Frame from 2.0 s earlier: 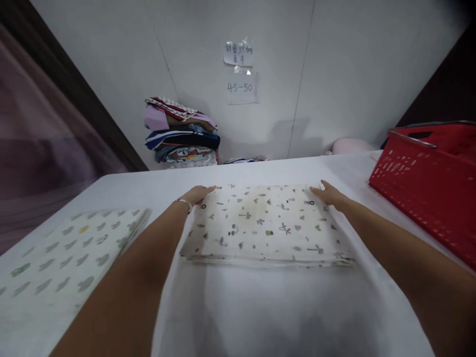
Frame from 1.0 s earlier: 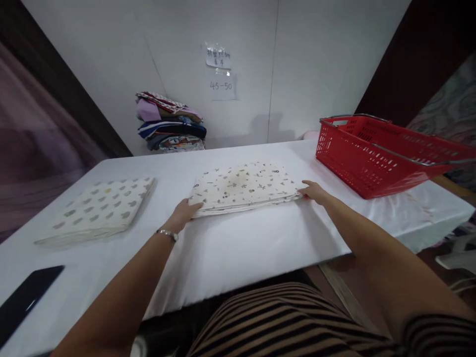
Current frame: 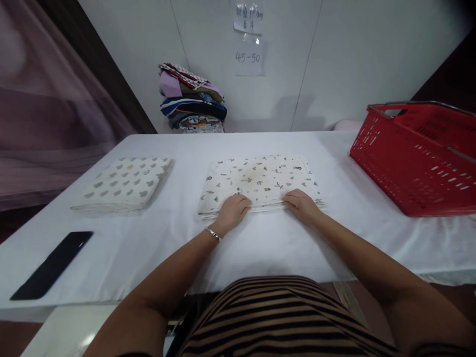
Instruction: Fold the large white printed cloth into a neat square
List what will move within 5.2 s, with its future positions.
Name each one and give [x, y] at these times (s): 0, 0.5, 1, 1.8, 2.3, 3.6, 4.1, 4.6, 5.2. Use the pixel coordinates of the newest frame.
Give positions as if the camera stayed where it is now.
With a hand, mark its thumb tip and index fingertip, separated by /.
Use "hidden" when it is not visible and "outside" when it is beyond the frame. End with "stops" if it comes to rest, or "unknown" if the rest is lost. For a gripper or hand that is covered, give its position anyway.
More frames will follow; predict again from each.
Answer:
left hand: [249, 207]/[251, 206] [259, 205]/[261, 207] [261, 207]/[262, 208] [262, 207]/[262, 208] [259, 209]/[260, 209] [205, 209]/[203, 217] [205, 214]/[202, 216] [202, 213]/[199, 215] [203, 207]/[199, 203]
right hand: [285, 202]/[280, 202] [285, 202]/[280, 206] [280, 206]/[277, 206] [281, 204]/[279, 207] [283, 206]/[278, 205] [286, 207]/[281, 205] [284, 207]/[276, 208] [282, 205]/[274, 207] [328, 197]/[324, 194]

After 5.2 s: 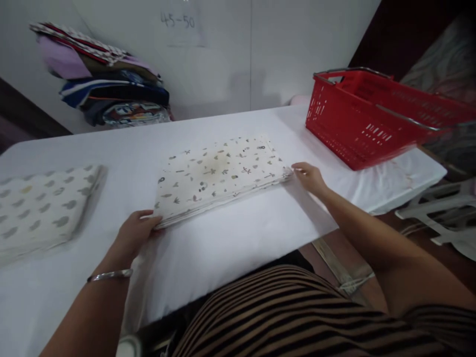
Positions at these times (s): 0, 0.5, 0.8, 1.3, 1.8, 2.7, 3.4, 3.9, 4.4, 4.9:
large white cloth with small mixed prints: [221, 175] [221, 174] [220, 174] [222, 175] [218, 176] [219, 176] [233, 185] [233, 186] [232, 189] [233, 191]
right hand: [293, 171]/[289, 169] [287, 168]/[291, 171] [283, 170]/[289, 174] [282, 169]/[290, 173] [280, 172]/[288, 173] [281, 178]/[289, 176] [302, 182]/[302, 179] [302, 181]/[303, 177] [247, 167]/[243, 158] [231, 167]/[226, 157]

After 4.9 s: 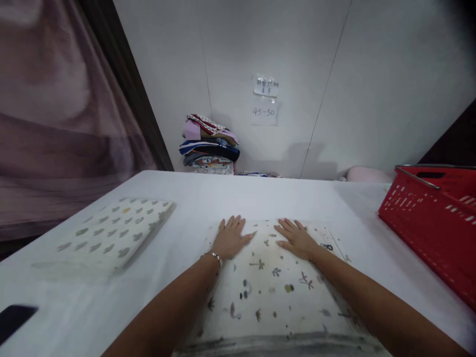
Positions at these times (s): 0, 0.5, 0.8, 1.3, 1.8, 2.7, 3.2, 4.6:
large white cloth with small mixed prints: [274, 275] [272, 259] [273, 267] [282, 268] [283, 274] [284, 289] [284, 285] [281, 280]
left hand: [252, 234]/[245, 219] [258, 243]/[256, 225] [261, 236]/[255, 221] [239, 295]/[239, 263] [243, 341]/[243, 291] outside/[241, 314] [264, 347]/[266, 329] [262, 332]/[258, 336]
right hand: [279, 242]/[275, 226] [268, 245]/[263, 227] [273, 236]/[268, 222] [321, 272]/[316, 251] [332, 311]/[321, 279] outside/[300, 311] [297, 346]/[288, 331] [298, 336]/[290, 330]

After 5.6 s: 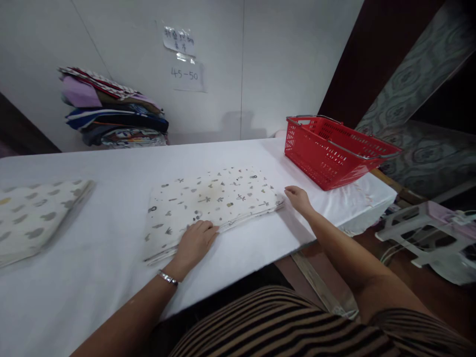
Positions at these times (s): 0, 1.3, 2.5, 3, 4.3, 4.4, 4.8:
large white cloth with small mixed prints: [213, 203] [212, 203] [224, 203] stops
left hand: [217, 233]/[217, 232] [215, 234]/[217, 233] [212, 244]/[216, 239] [149, 252]/[149, 265] [163, 253]/[161, 257] [160, 251]/[159, 253] [153, 262]/[146, 252]
right hand: [285, 191]/[283, 192] [271, 200]/[282, 200] [279, 199]/[283, 195] [280, 199]/[282, 196] [279, 198]/[281, 196] [279, 198]/[280, 195] [280, 203]/[281, 197]

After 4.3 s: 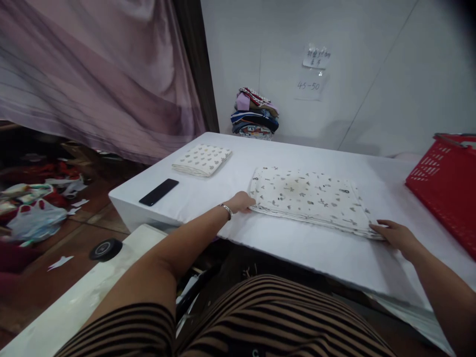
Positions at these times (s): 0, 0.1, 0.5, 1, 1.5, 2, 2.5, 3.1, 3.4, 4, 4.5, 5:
large white cloth with small mixed prints: [306, 196] [305, 196] [302, 196] [299, 194] [298, 193] [321, 180] [327, 193] [332, 194] [332, 195] [335, 195] [333, 199] [332, 200]
left hand: [253, 205]/[251, 206] [252, 202]/[251, 203] [246, 207]/[243, 199] [245, 205]/[244, 200] [249, 196]/[252, 195] [309, 175]/[320, 166] [358, 205]/[367, 199] [364, 212]/[367, 207] [367, 220]/[368, 213] [389, 236]/[387, 219] [311, 189]/[306, 183] [317, 194]/[308, 184]
right hand: [370, 223]/[373, 222] [370, 222]/[373, 222] [369, 229]/[373, 225] [303, 192]/[304, 183] [287, 186]/[290, 180] unknown

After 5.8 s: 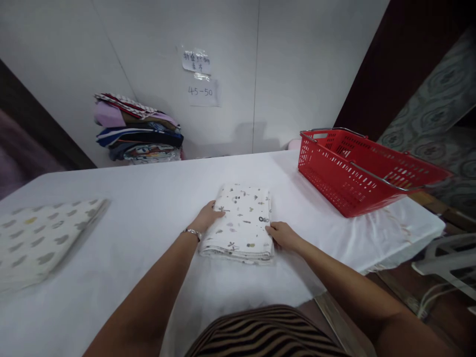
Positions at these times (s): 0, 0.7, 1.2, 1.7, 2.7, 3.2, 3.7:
left hand: [224, 212]/[217, 201] [273, 238]/[264, 237] [269, 238]/[266, 242] [269, 244]/[266, 243] [263, 249]/[270, 245] [271, 253]/[275, 254] [274, 272]/[280, 266]
right hand: [265, 230]/[271, 238] [263, 192]/[269, 197] [266, 194]/[268, 197] [268, 191]/[266, 189] [273, 193]/[268, 191] [273, 194]/[269, 192] [249, 231]/[244, 217]

